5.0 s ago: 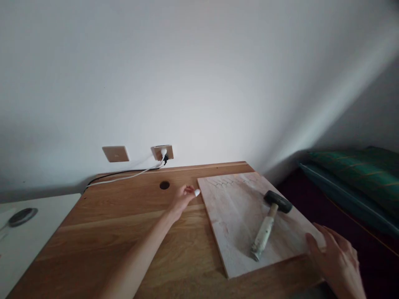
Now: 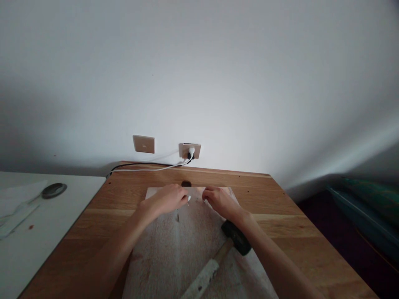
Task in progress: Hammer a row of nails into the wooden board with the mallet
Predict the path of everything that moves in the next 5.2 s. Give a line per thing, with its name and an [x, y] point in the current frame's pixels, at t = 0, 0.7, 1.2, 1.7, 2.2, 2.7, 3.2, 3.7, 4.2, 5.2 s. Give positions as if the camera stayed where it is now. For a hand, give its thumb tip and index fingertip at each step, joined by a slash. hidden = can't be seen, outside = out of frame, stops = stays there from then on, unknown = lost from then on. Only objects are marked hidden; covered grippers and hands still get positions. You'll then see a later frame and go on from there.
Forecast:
pale wooden board: [193, 245] [193, 245] [193, 245] [193, 245] [193, 245] [193, 244] [158, 241] [120, 243] [119, 242] [194, 247]
bunch of silver nails: [195, 199] [194, 200] [195, 209] [192, 213] [190, 222] [195, 226] stops
left hand: [185, 197]/[182, 204] [186, 197]/[188, 198] [185, 201]/[183, 203] [183, 215]/[187, 216] [178, 234]/[189, 232] [127, 267]/[134, 248] [75, 270]/[76, 262] [13, 270]/[13, 267] [13, 266]/[12, 262] [125, 272]/[132, 265]
right hand: [209, 198]/[202, 203] [195, 198]/[199, 200] [203, 201]/[197, 194] [198, 211]/[189, 207] [241, 261]/[231, 251] [267, 277]/[262, 260] [226, 287]/[219, 271] outside/[174, 277] [184, 298]/[176, 278] [278, 278]/[273, 265]

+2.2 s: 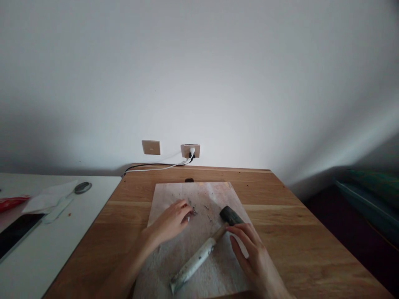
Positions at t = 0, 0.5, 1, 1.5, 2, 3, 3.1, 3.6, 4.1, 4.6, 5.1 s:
pale wooden board: [196, 233] [196, 230] [166, 227] [136, 228] [135, 227] [197, 233] stops
black rubber mallet: [211, 243] [211, 243] [211, 243] [211, 243] [211, 243] [211, 243] [211, 243] [217, 249] [234, 221] [246, 201] [244, 198]
left hand: [183, 219]/[191, 218] [142, 243]/[148, 230] [105, 241]/[105, 238] [66, 239]/[64, 238] [65, 236]/[63, 236] [142, 245]/[147, 241] [143, 242]/[147, 239] [194, 212]/[201, 212] [203, 208]/[205, 212] [218, 191]/[224, 191] [217, 190]/[224, 191]
right hand: [234, 237]/[225, 230] [260, 254]/[258, 243] [222, 260]/[218, 249] [185, 266]/[179, 251] [187, 264]/[181, 251] [268, 252]/[266, 245] [263, 253]/[260, 245] [213, 244]/[210, 254] unknown

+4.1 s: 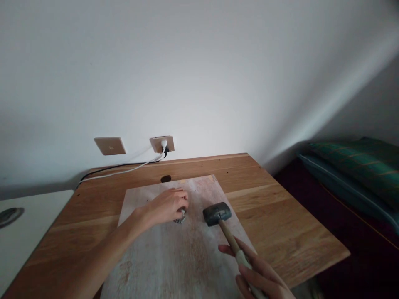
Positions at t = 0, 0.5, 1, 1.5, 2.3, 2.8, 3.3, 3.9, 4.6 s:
black rubber mallet: [214, 219] [226, 192] [224, 191] [227, 194] [226, 195] [226, 196] [226, 195] [226, 195] [234, 196]
left hand: [181, 210]/[183, 214] [197, 186]/[204, 185] [196, 185]/[203, 185] [197, 185]/[204, 185] [201, 187]/[201, 185] [201, 186]/[201, 185] [200, 186]/[202, 186] [199, 185]/[203, 185] [197, 187]/[200, 188]

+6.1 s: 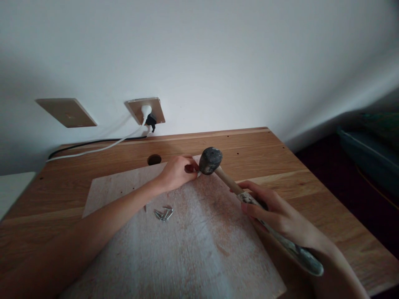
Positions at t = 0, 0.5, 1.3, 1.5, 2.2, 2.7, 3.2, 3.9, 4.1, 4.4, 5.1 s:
black rubber mallet: [247, 199] [247, 200] [248, 199] [248, 199] [248, 199] [247, 203] [245, 202] [238, 192] stops
silver nail: hidden hidden hidden hidden hidden hidden hidden hidden [153, 202] [172, 184] [184, 176]
left hand: [191, 172]/[197, 176] [192, 173]/[197, 176] [194, 173]/[199, 172] [193, 172]/[199, 174] [192, 173]/[197, 173] [192, 173]/[198, 174] [191, 173]/[198, 174] [147, 195]/[143, 195] [149, 198]/[143, 200] [168, 185]/[168, 187] [181, 175]/[188, 176]
right hand: [239, 206]/[229, 195] [239, 205]/[230, 196] [239, 204]/[231, 194] [239, 205]/[231, 196] [239, 203]/[229, 193] [238, 206]/[227, 193] [237, 205]/[227, 193] [229, 194]/[226, 187] stops

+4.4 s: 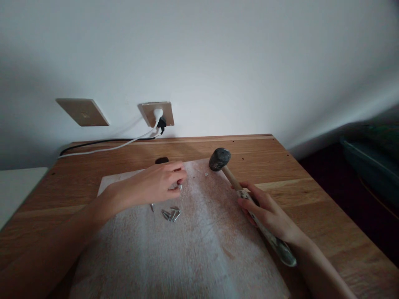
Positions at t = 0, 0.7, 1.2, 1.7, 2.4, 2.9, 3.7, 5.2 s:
black rubber mallet: [244, 195] [244, 195] [244, 195] [244, 195] [246, 196] [239, 207] [237, 194] [228, 212]
silver nail: [181, 185] [192, 178] stops
left hand: [177, 186]/[177, 188] [188, 177]/[195, 179] [187, 180]/[193, 179] [187, 179]/[195, 178] [191, 176]/[197, 177] [189, 179]/[197, 167] [186, 179]/[198, 165] [187, 177]/[201, 164]
right hand: [237, 197]/[233, 191] [236, 198]/[233, 191] [236, 198]/[232, 190] [237, 197]/[233, 191] [238, 198]/[231, 189] [233, 212]/[226, 196] [224, 188]/[227, 186] [213, 205]/[219, 214]

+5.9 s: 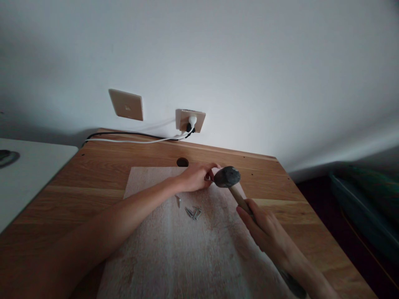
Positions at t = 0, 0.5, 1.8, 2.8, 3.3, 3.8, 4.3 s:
black rubber mallet: [249, 217] [252, 224] [249, 231] [249, 224] [241, 214] stops
left hand: [206, 180]/[221, 171] [206, 181]/[218, 170] [198, 179]/[206, 181] [197, 182]/[208, 178] stops
right hand: [236, 209]/[238, 216] [241, 216]/[240, 222] [243, 236]/[238, 228] [238, 220]/[236, 227] [228, 207]/[233, 218] [228, 208]/[231, 218] [227, 208]/[230, 220]

